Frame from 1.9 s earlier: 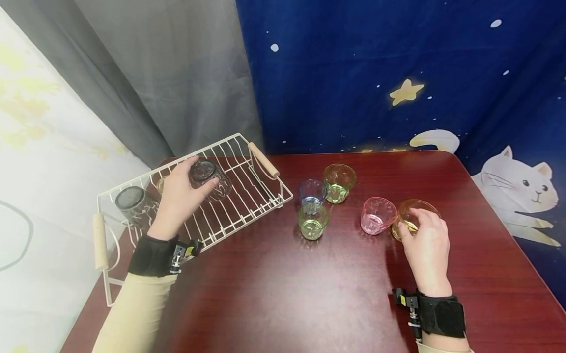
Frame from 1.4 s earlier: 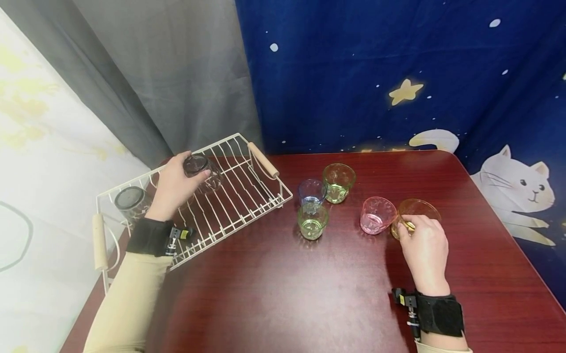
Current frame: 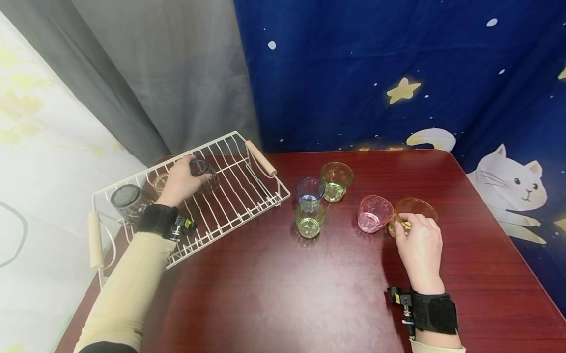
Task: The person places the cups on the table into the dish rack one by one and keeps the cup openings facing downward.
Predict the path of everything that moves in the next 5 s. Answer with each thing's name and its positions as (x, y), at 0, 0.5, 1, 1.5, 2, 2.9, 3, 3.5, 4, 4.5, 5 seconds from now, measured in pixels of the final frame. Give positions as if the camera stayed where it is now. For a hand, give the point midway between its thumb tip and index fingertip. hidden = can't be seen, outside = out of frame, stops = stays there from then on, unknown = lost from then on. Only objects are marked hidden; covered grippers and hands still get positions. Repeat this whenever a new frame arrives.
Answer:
large amber glass: (411, 216) (410, 216) (411, 216) (410, 220) (422, 215) (381, 212) (378, 213) (360, 214) (341, 218) (321, 225) (311, 227)
left hand: (205, 164) (205, 165) (206, 165) (206, 157) (210, 154) (248, 184) (252, 190) (267, 205) (278, 216) (291, 219) (298, 224)
right hand: (404, 219) (404, 220) (404, 219) (406, 219) (416, 214) (390, 217) (388, 218) (375, 224) (360, 230) (341, 238) (332, 243)

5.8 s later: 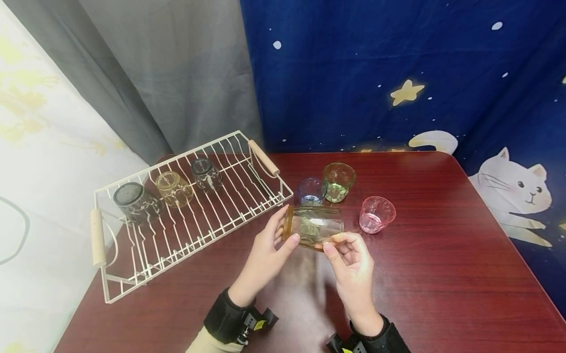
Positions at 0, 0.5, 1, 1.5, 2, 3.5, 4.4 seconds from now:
large amber glass: (314, 227) (308, 222) (301, 216) (287, 200) (264, 177) (238, 154) (237, 155)
left hand: (299, 219) (294, 213) (291, 204) (283, 185) (263, 163) (235, 141) (237, 144)
right hand: (333, 243) (326, 244) (319, 245) (327, 236) (351, 217) (368, 215) (370, 217)

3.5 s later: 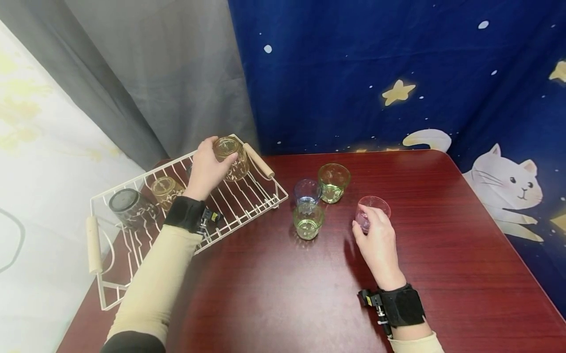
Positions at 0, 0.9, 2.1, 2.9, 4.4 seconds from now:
pink glass: (372, 213) (371, 213) (366, 215) (361, 206) (320, 217)
left hand: (229, 144) (231, 148) (232, 148) (255, 143) (301, 206)
right hand: (362, 214) (365, 216) (362, 217) (365, 211) (339, 235)

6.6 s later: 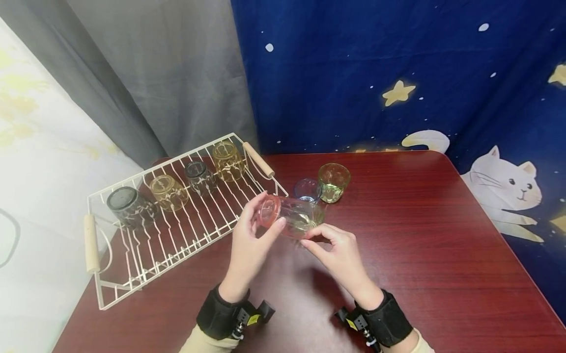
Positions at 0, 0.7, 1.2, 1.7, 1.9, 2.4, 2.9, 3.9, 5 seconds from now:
pink glass: (287, 216) (210, 213) (168, 226) (141, 244) (137, 249) (138, 254) (140, 255) (139, 256) (135, 259)
large green glass: (333, 183) (333, 183) (333, 183) (333, 181) (333, 182) (335, 181) (334, 182) (342, 175) (323, 183)
left hand: (279, 206) (204, 203) (163, 219) (135, 237) (133, 241) (130, 247) (128, 247) (137, 237) (207, 205)
right hand: (307, 240) (328, 206) (335, 187) (329, 184) (328, 187) (331, 189) (331, 188) (339, 181) (337, 193)

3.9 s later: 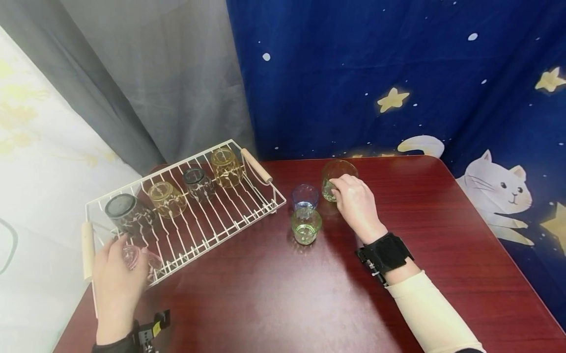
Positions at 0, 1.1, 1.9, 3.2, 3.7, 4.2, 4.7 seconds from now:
large green glass: (339, 179) (320, 188) (302, 208) (286, 226) (279, 225) (264, 221) (221, 212)
left hand: (136, 244) (206, 211) (259, 215) (272, 215) (269, 214) (253, 208) (211, 201)
right hand: (336, 185) (334, 197) (322, 223) (299, 248) (293, 250) (287, 251) (295, 231)

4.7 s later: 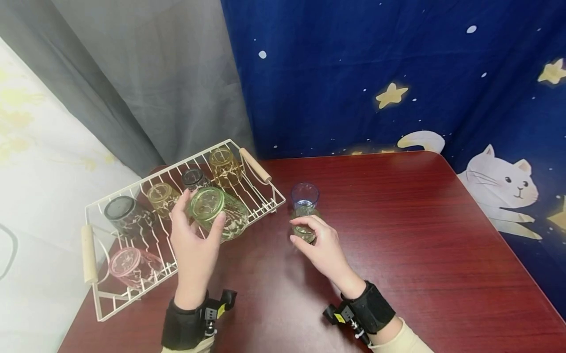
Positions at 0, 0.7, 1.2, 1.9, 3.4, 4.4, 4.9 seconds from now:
large green glass: (218, 213) (178, 226) (169, 233) (174, 236) stops
small green glass: (305, 225) (305, 225) (305, 223) (304, 222) (293, 218) (286, 223) (286, 227)
left hand: (209, 201) (171, 216) (163, 223) (168, 226) (219, 207) (279, 217) (277, 219)
right hand: (295, 230) (299, 231) (300, 234) (302, 233) (306, 227) (307, 236) (305, 241)

